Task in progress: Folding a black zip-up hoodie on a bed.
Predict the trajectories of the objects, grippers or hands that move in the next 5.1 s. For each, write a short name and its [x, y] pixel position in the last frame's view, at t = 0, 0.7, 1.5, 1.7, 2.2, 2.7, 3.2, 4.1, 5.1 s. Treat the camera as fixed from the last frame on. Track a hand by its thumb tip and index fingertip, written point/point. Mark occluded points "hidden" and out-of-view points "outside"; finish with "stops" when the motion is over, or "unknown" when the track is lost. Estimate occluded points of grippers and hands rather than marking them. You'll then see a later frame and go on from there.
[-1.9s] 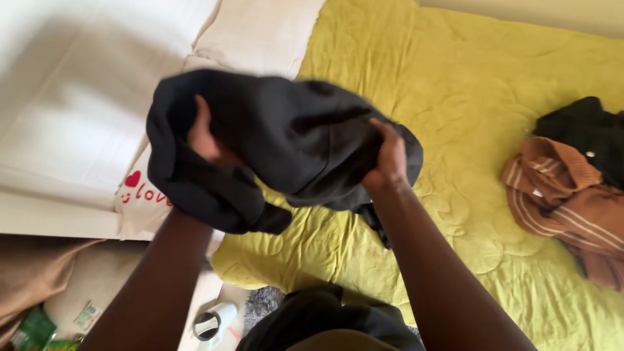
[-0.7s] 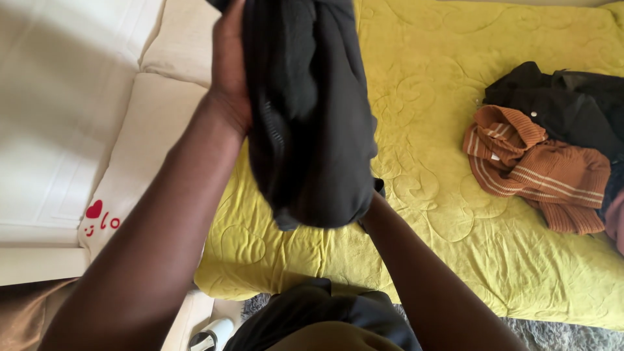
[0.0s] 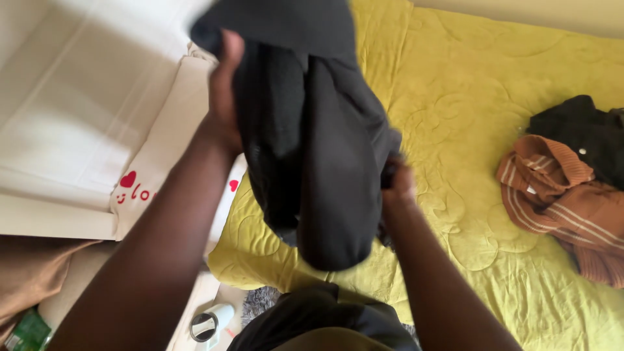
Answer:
black zip-up hoodie: [312, 132] [400, 177] [418, 189] [382, 219] [415, 159] [399, 164] [373, 171] [380, 181] [370, 183]
left hand: [243, 40]/[287, 48] [436, 84]/[444, 96] [368, 195]/[368, 185] [329, 216]/[323, 227] [384, 58]/[370, 45] [360, 171]/[349, 166] [353, 185]/[351, 185] [389, 167]/[388, 171] [360, 224]/[348, 223]
right hand: [394, 148]/[373, 142] [485, 109]/[516, 66] [527, 118]/[526, 119] [470, 224]/[460, 233] [490, 125]/[489, 118] [429, 201]/[433, 197] [388, 206]/[387, 198] [402, 201]/[406, 195] [413, 212]/[412, 214]

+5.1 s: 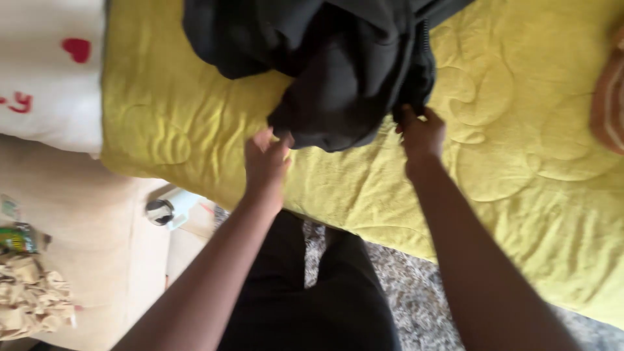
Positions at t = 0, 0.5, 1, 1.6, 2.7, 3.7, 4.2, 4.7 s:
black zip-up hoodie: [327, 49] [330, 56] [339, 48] [334, 46] [338, 58] [342, 60] [340, 64] [341, 65]
left hand: [294, 136]/[279, 129] [367, 154]/[361, 126] [399, 49]/[410, 83] [445, 108]/[410, 102] [405, 97]/[402, 115] [414, 113]/[410, 119] [416, 118]/[409, 120] [414, 115]/[411, 114]
right hand: [404, 108]/[402, 111] [401, 143]/[401, 135] [457, 118]/[458, 111] [437, 130]/[447, 138] [422, 146]/[413, 141] [434, 137]/[425, 137] [430, 138]/[423, 135] [432, 137]/[425, 130]

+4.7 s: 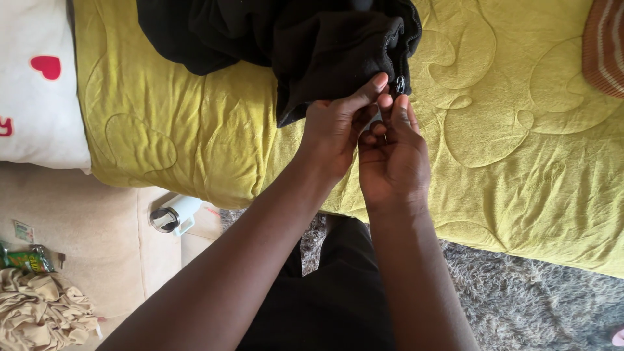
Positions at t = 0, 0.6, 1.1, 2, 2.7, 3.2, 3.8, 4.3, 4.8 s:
black zip-up hoodie: [297, 39] [299, 40] [296, 42] [300, 42] [307, 51] [320, 58] [321, 53] [318, 62] [313, 51]
left hand: [380, 81]/[378, 81] [383, 81]/[380, 86] [378, 80]/[378, 88] [378, 102]/[374, 98] [357, 125]/[352, 132] [350, 156]/[349, 160] [335, 175]/[328, 185] [319, 191]/[318, 181] [311, 197]/[316, 216]
right hand: [405, 103]/[397, 96] [405, 101]/[396, 94] [404, 101]/[397, 94] [399, 106]/[392, 103] [373, 141]/[359, 138] [363, 158]/[354, 163] [366, 156]/[368, 170] [339, 174]/[339, 190] [353, 144]/[342, 148]

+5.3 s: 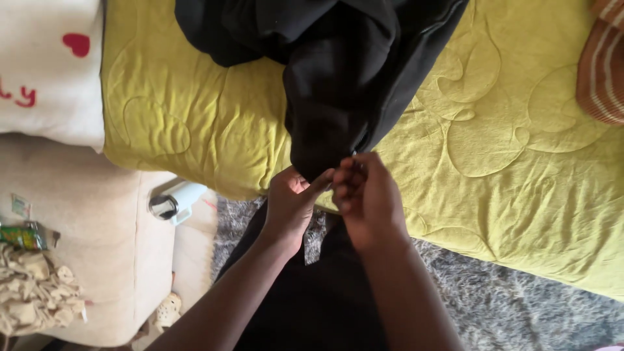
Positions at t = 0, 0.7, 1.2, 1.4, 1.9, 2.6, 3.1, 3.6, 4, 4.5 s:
black zip-up hoodie: [336, 54] [330, 25] outside [105, 4] hidden hidden outside [10, 116] [89, 166] [69, 122]
left hand: [330, 173]/[330, 168] [278, 176]/[279, 159] [41, 152]/[91, 109] outside outside unknown
right hand: [357, 159]/[349, 168] [321, 137]/[329, 159] [207, 138]/[251, 137] [97, 179]/[123, 174] outside outside [230, 47]/[262, 38] outside outside outside

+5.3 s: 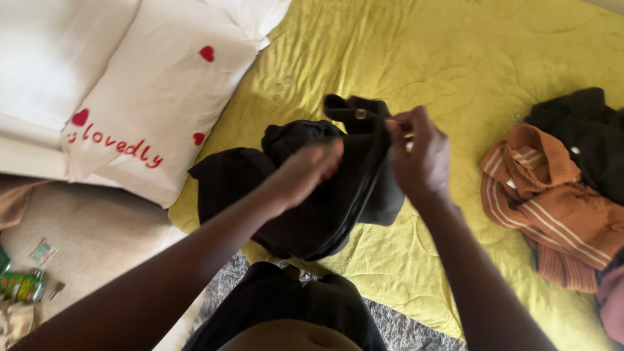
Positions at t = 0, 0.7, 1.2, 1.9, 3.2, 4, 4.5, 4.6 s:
black zip-up hoodie: [312, 195] [356, 190] [356, 215] [370, 204] outside [372, 162] [371, 162] [378, 163]
left hand: [341, 149]/[333, 175] [429, 160]/[429, 166] [408, 169]/[418, 176] [374, 181]/[386, 157] outside [279, 120]/[281, 112] [285, 112]/[282, 104] [291, 106]/[285, 97]
right hand: [388, 123]/[396, 125] [408, 206]/[425, 191] [446, 199]/[438, 180] [497, 201]/[487, 184] outside [459, 206]/[459, 202] [466, 201]/[468, 189] [476, 188]/[479, 177]

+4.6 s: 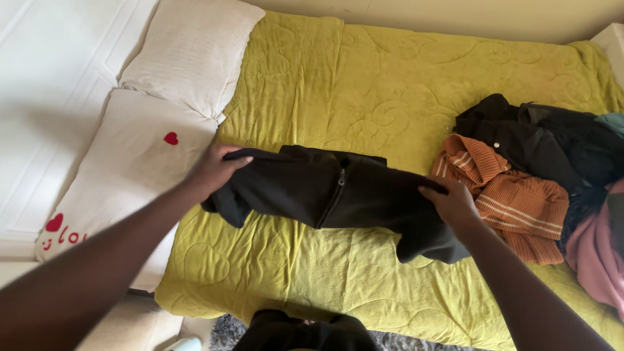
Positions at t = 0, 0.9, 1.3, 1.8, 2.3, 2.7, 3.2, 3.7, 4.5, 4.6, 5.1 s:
black zip-up hoodie: [336, 193] [329, 157] [324, 157] [322, 161] [323, 155] [329, 150] [318, 180] [279, 181] [269, 168] [289, 195] [309, 208]
left hand: [250, 164]/[245, 158] [253, 85]/[255, 67] [268, 205]/[265, 198] [270, 205]/[255, 200] [299, 190]/[296, 194] [332, 184]/[332, 192] [304, 185]/[308, 182] [306, 180]/[313, 176] [369, 183]/[372, 169] [387, 216]/[403, 197] [269, 244]/[255, 231]
right hand: [421, 194]/[422, 184] [443, 118]/[438, 116] [376, 225]/[373, 225] [351, 229]/[354, 227] [320, 230]/[328, 213] [316, 214]/[332, 205] [317, 264]/[310, 259] [320, 188]/[325, 183] [354, 188]/[350, 182] [384, 228]/[378, 224] [366, 262]/[371, 264]

